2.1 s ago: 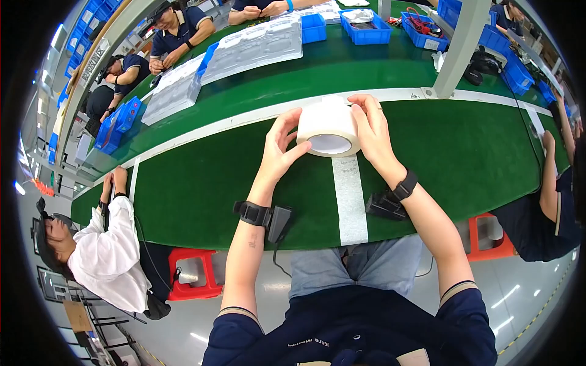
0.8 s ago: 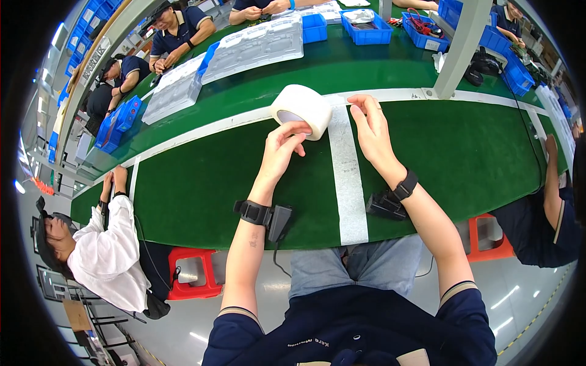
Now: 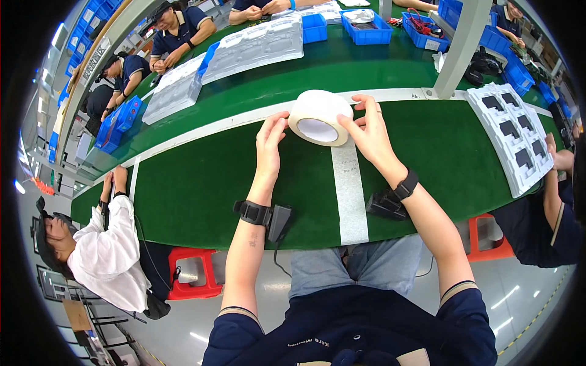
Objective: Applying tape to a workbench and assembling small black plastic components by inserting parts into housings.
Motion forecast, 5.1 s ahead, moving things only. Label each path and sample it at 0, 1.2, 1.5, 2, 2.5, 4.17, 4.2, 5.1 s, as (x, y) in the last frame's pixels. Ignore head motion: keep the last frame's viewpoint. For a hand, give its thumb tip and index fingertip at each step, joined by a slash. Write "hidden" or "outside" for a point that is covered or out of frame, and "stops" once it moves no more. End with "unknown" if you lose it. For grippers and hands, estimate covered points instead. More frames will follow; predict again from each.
roll of white tape: (320, 118) (284, 131) (246, 106) (109, 0) (124, 2) outside stops
left hand: (282, 119)/(288, 113) (272, 134)/(271, 120) (244, 128)/(221, 104) (113, 4)/(92, 12) (129, 0)/(90, 14) outside outside unknown
right hand: (336, 120)/(354, 101) (354, 110)/(350, 103) (350, 112)/(347, 106) (346, 113)/(345, 107) (347, 115)/(345, 109) (342, 116)/(339, 115) (342, 116)/(338, 115) (336, 124)/(334, 125)

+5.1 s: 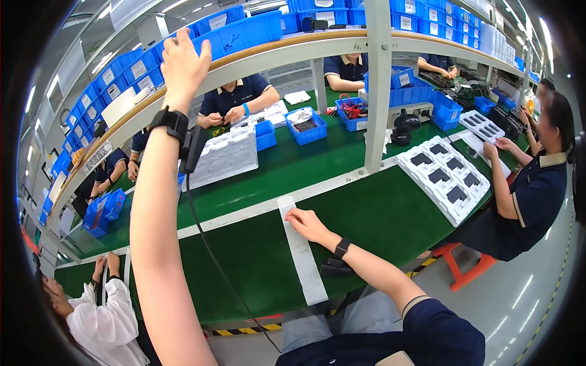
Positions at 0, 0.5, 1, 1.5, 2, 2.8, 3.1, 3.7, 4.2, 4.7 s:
white six-pocket parts tray: (444, 178) (444, 178) (444, 178) (444, 178) (444, 178) (451, 181) (432, 218) (290, 213) (255, 218) (288, 232)
flat black plastic component: hidden hidden hidden hidden hidden (477, 202) (465, 234) (265, 253) (271, 246) (314, 249)
left hand: (205, 43)/(186, 32) (214, 49)/(188, 35) (205, 49)/(186, 33) (195, 51)/(179, 37) (191, 51)/(175, 38) (188, 51)/(172, 39) (239, 102)/(237, 91) (231, 221)/(244, 217) (225, 236)/(234, 233) (286, 272)/(295, 278)
right hand: (289, 217)/(288, 218) (289, 220)/(288, 219) (288, 224)/(289, 222) (454, 214)/(463, 209) (455, 220)/(460, 221) (486, 229)/(485, 220) (483, 263)/(480, 249) (434, 163)/(432, 159) (359, 223)/(359, 203) (335, 236)/(337, 214)

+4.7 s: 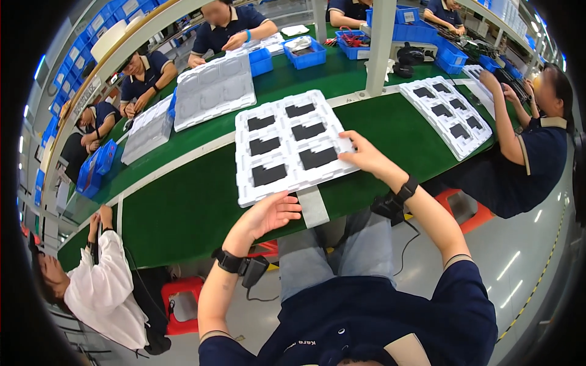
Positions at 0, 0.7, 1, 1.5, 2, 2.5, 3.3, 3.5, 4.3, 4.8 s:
white six-pocket parts tray: (288, 145) (283, 124) (285, 129) stops
flat black plastic component: (318, 157) (311, 136) (313, 141) (313, 137) stops
left hand: (285, 192)/(295, 201) (264, 173)/(250, 152) (255, 155)/(244, 142) (255, 153)/(245, 143) (254, 154)/(243, 144) (249, 150)/(236, 137) (221, 169)/(199, 52) unknown
right hand: (338, 156)/(340, 134) (326, 155)/(327, 129) (325, 131)/(326, 115) (329, 131)/(328, 115) (328, 131)/(328, 116) (386, 107)/(388, 97) (433, 121)/(439, 112) (424, 116)/(430, 108) (432, 117)/(436, 117) (431, 114)/(434, 112)

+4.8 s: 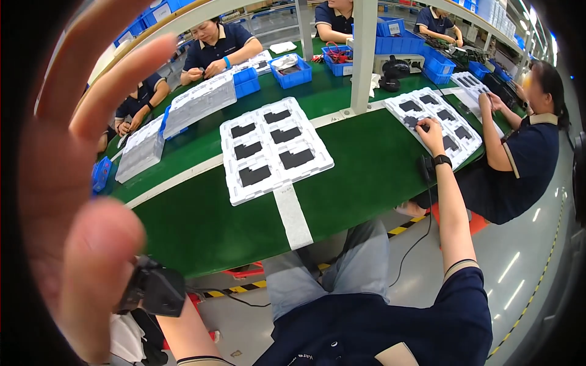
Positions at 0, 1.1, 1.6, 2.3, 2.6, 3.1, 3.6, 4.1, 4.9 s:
clear sheet of black adhesive strips: (414, 124) (415, 124) (412, 125) (379, 126) (265, 145) (250, 168) (216, 174) (206, 185) (208, 185)
glossy sheet of black adhesive strips: hidden hidden hidden (380, 126) (269, 146) (252, 171) (216, 176) (206, 186) (209, 185)
right hand: (418, 127)/(421, 125) (418, 130)/(421, 127) (419, 129)/(420, 125) (390, 127)/(391, 113) (287, 145)/(282, 133) (269, 171)/(259, 169) (272, 166)/(263, 161) (273, 198)/(264, 174) (273, 178)/(273, 165)

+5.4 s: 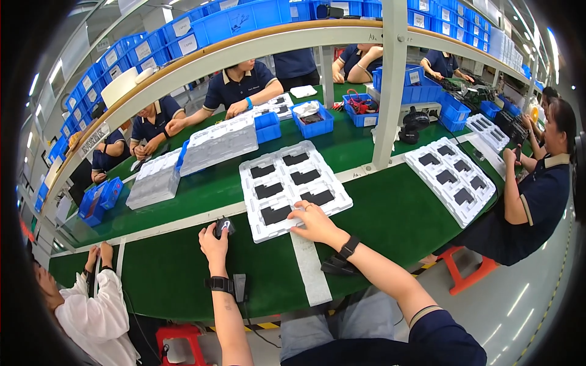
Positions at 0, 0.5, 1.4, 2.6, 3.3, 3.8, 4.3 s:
glossy sheet of black adhesive strips: (224, 226) (262, 203) (258, 204) (271, 215) (277, 218) stops
left hand: (225, 230)/(213, 224) (266, 213)/(257, 200) (257, 213)/(257, 208) (271, 221)/(269, 215) (280, 225)/(269, 208) (276, 220)/(274, 217) (276, 219)/(275, 217)
right hand: (293, 229)/(291, 218) (296, 229)/(293, 218) (292, 220)/(291, 208) (285, 219)/(284, 213) (288, 219)/(289, 215) (291, 214)/(290, 205) (291, 213)/(292, 202)

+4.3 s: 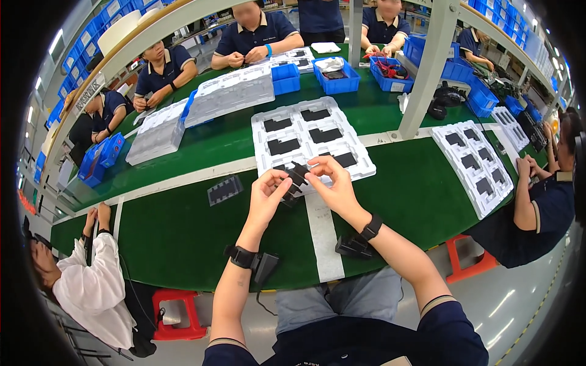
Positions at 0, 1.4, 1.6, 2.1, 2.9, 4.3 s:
glossy sheet of black adhesive strips: (294, 182) (294, 200) (295, 200) (296, 205) (311, 227) (311, 227)
left hand: (290, 180)/(289, 178) (296, 185)/(295, 185) (295, 186)/(295, 185) (294, 187)/(293, 187) (315, 215)/(311, 206) (289, 192)/(290, 185)
right hand: (308, 176)/(311, 163) (301, 184)/(305, 181) (302, 184)/(306, 181) (309, 174)/(312, 172) (391, 167)/(390, 165) (337, 167)/(336, 154)

